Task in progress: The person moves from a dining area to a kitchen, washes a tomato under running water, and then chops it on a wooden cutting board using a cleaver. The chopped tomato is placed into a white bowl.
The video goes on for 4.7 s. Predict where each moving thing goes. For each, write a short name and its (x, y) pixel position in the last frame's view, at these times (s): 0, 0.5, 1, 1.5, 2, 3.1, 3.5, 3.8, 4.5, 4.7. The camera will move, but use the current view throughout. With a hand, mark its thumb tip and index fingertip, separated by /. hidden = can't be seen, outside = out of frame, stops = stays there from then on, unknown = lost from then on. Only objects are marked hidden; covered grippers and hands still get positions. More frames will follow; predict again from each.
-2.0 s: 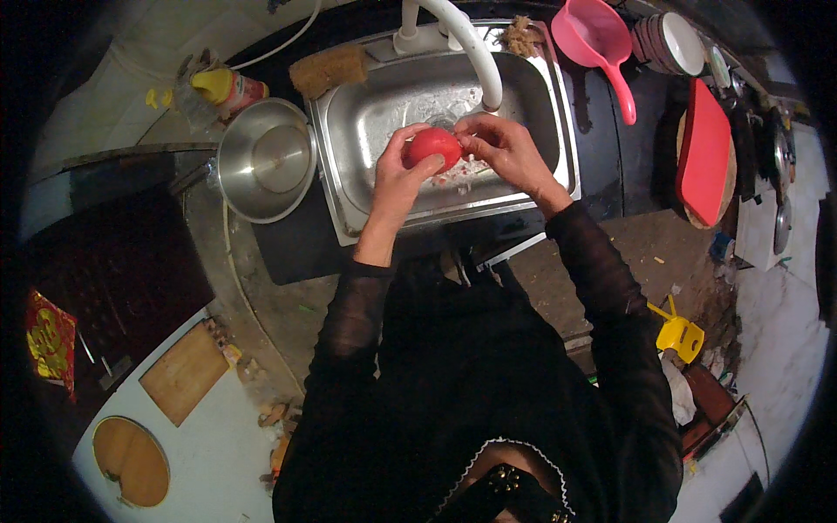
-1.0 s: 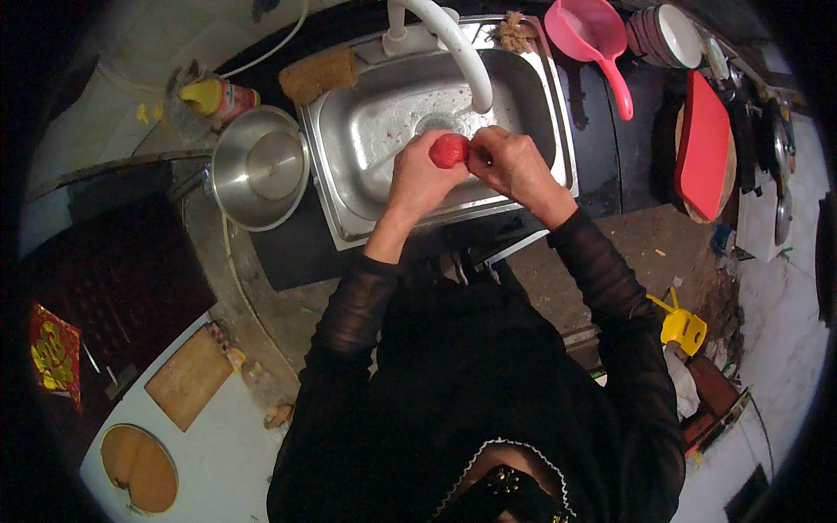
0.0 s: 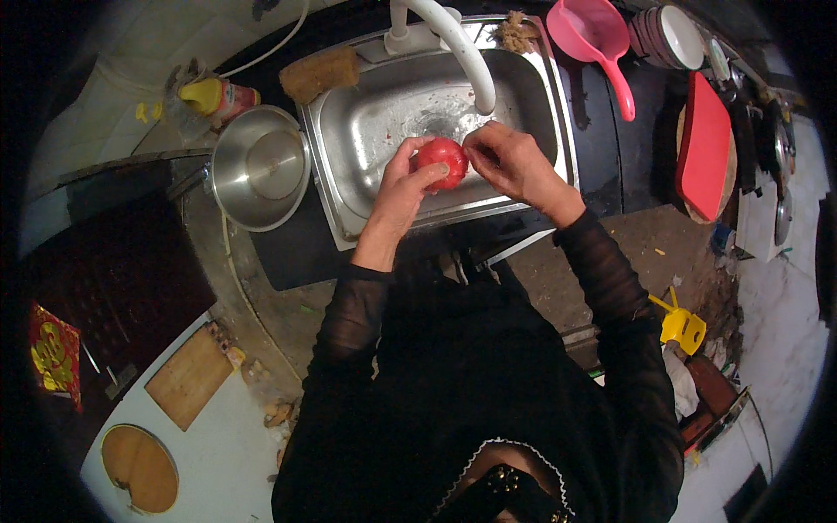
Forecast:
red tomato: (441, 162) (442, 164) (444, 169) (442, 164) (436, 162) (436, 153) (427, 142) (370, 149) (466, 172) (461, 180)
left hand: (445, 168)/(437, 141) (454, 171)/(446, 144) (460, 183)/(448, 156) (452, 175)/(441, 142) (450, 172)/(434, 140) (450, 165)/(433, 133) (441, 151)/(422, 128) (359, 155)/(373, 117) (385, 162)/(397, 127) (209, 86)/(203, 88)
right hand: (474, 155)/(471, 145) (472, 163)/(472, 151) (468, 178)/(472, 164) (482, 138)/(488, 130) (464, 163)/(466, 153) (471, 140)/(462, 131) (454, 63)/(442, 36) (464, 122)/(456, 90) (458, 181)/(453, 149) (451, 191)/(448, 162)

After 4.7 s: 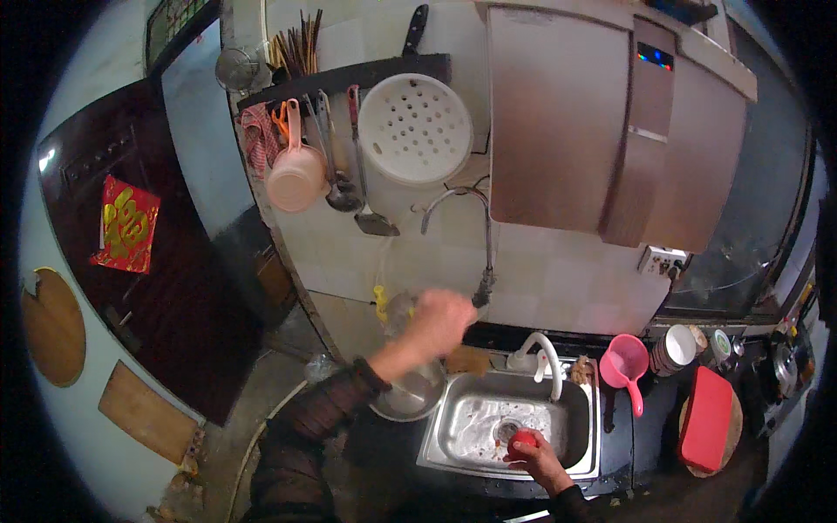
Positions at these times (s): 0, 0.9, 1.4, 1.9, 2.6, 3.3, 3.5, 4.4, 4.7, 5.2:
red tomato: (523, 443) (503, 436) (478, 429) (508, 469) (653, 515) (686, 503) (683, 504) (636, 507) (671, 510) (720, 464)
cleaver with black handle: (416, 31) (424, 17) outside (525, 133) (652, 468) (652, 468) (680, 421) (543, 513) (601, 498) (729, 408)
red plastic tray: (706, 418) (706, 418) (706, 418) (706, 418) (706, 418) (698, 429) (705, 421) (602, 459) (622, 453) (616, 449)
left hand: (466, 321)/(458, 319) (418, 33)/(412, 29) outside unknown
right hand: (516, 445)/(518, 433) (494, 433)/(502, 425) (473, 426)/(480, 421) (517, 461)/(506, 456) (672, 501)/(666, 495) (703, 487)/(697, 486) (698, 486)/(694, 483) (647, 489)/(636, 486) (681, 495)/(672, 495) (721, 459)/(721, 458)

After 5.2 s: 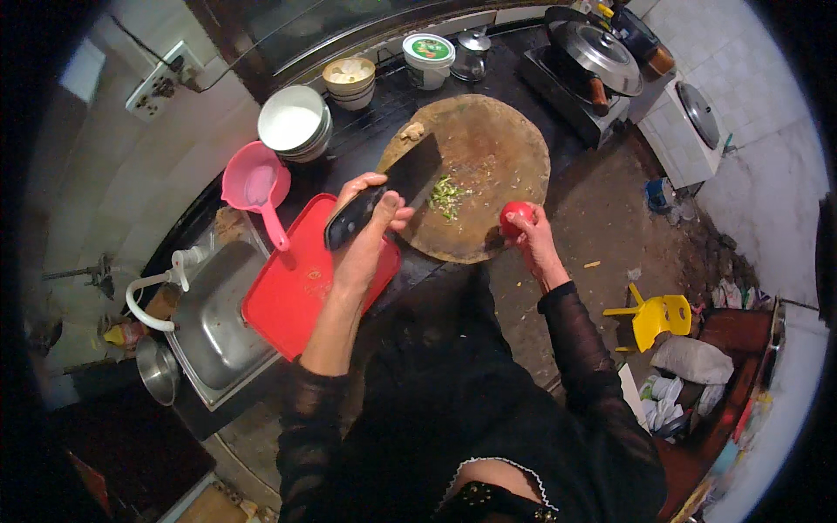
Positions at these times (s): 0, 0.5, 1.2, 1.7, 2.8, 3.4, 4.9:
red tomato: (517, 218) (521, 157) (517, 155) stops
cleaver with black handle: (399, 180) (475, 160) (511, 158) (517, 144) (510, 163) (523, 171) (515, 157)
left hand: (399, 196)/(387, 181) (470, 197)/(473, 193) (513, 208)/(499, 204) (515, 192)/(504, 189) (522, 203)/(507, 206) (527, 225)/(511, 224) (521, 197)/(506, 196)
right hand: (510, 214)/(517, 204) (517, 171)/(522, 143) (523, 162)/(524, 146) (521, 163)/(521, 148) (528, 169)/(527, 159) stops

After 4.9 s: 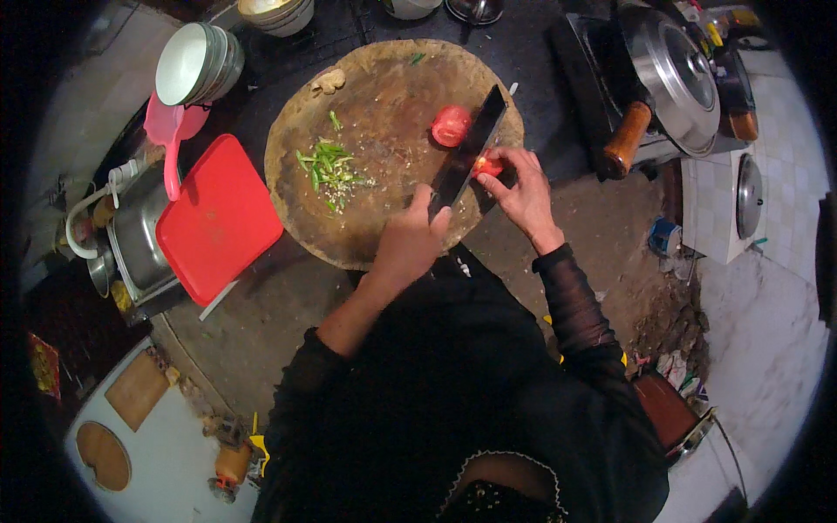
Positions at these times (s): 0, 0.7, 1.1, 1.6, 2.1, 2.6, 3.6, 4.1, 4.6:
red tomato: (471, 146) (471, 148) (468, 144) (465, 139) (463, 139) (464, 140) (464, 140) (464, 133) (463, 115)
cleaver with black handle: (468, 150) (416, 144) (399, 154) (403, 152) (446, 124) (455, 124) (412, 109) (407, 129) (442, 87)
left hand: (446, 210)/(430, 198) (408, 217)/(396, 214) (394, 223)/(385, 226) (403, 226)/(390, 221) (427, 194)/(410, 185) (435, 194)/(419, 185) (397, 189)/(379, 177) (399, 200)/(380, 188) (420, 161)/(400, 151)
right hand: (485, 173)/(495, 159) (485, 143)/(490, 132) (499, 120)/(501, 109) (459, 130)/(467, 111) (467, 128)/(473, 119) (471, 128)/(478, 122) (481, 134)/(433, 110) (463, 138)/(461, 104) (455, 124)/(478, 92)

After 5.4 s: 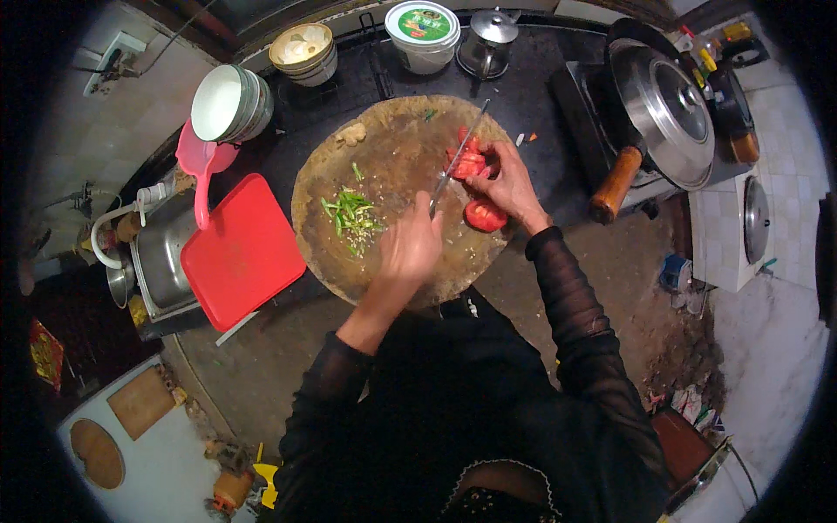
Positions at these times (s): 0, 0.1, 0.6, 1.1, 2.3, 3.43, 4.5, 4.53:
cleaver with black handle: (460, 153) (463, 155) (470, 168) (471, 172) (490, 200) (489, 200) (498, 217) (494, 220)
left hand: (438, 214)/(422, 207) (440, 222)/(423, 214) (446, 228)/(429, 219) (446, 231)/(430, 221) (449, 257)/(437, 238) (449, 259)/(440, 238) (447, 274)/(437, 260) (446, 275)/(437, 260)
right hand: (469, 178)/(483, 152) (473, 176)/(485, 153) (486, 178)/(492, 165) (506, 206)/(512, 195) (503, 214)/(514, 201) (514, 206)/(522, 199) (514, 212)/(522, 212) (515, 214)/(523, 213)

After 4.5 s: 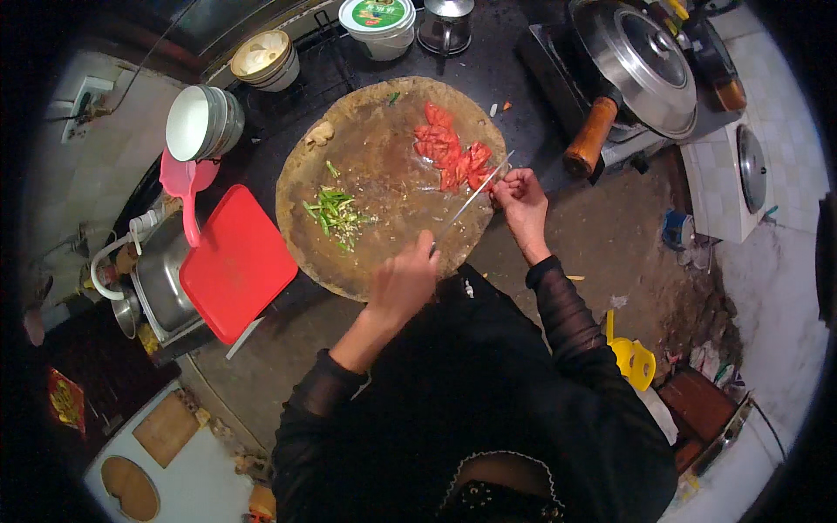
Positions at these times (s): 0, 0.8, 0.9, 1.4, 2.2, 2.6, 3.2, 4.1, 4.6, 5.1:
cleaver with black handle: (476, 194) (411, 162) (434, 146) (429, 155) (426, 172) (399, 144) (403, 146) (402, 146) (497, 150) (490, 137)
white bowl: (188, 124) (188, 124) (188, 124) (188, 124) (188, 124) (188, 124) (204, 114) (196, 108) (365, 123) (374, 116)
left hand: (435, 255)/(424, 242) (386, 215)/(371, 202) (403, 215)/(388, 202) (411, 216)/(394, 210) (418, 234)/(401, 231) (384, 201)/(374, 182) (195, 148)/(195, 150) (179, 139)/(164, 132) (332, 138)/(324, 121) (350, 143)/(327, 125)
right hand: (499, 185)/(507, 183) (493, 173)/(494, 152) (496, 169)/(496, 153) (503, 162)/(497, 153) (479, 195)/(483, 178) (476, 191)/(469, 175) (486, 206)/(489, 191) (379, 190)/(420, 157) (483, 209)/(506, 186) (476, 198)/(500, 176)

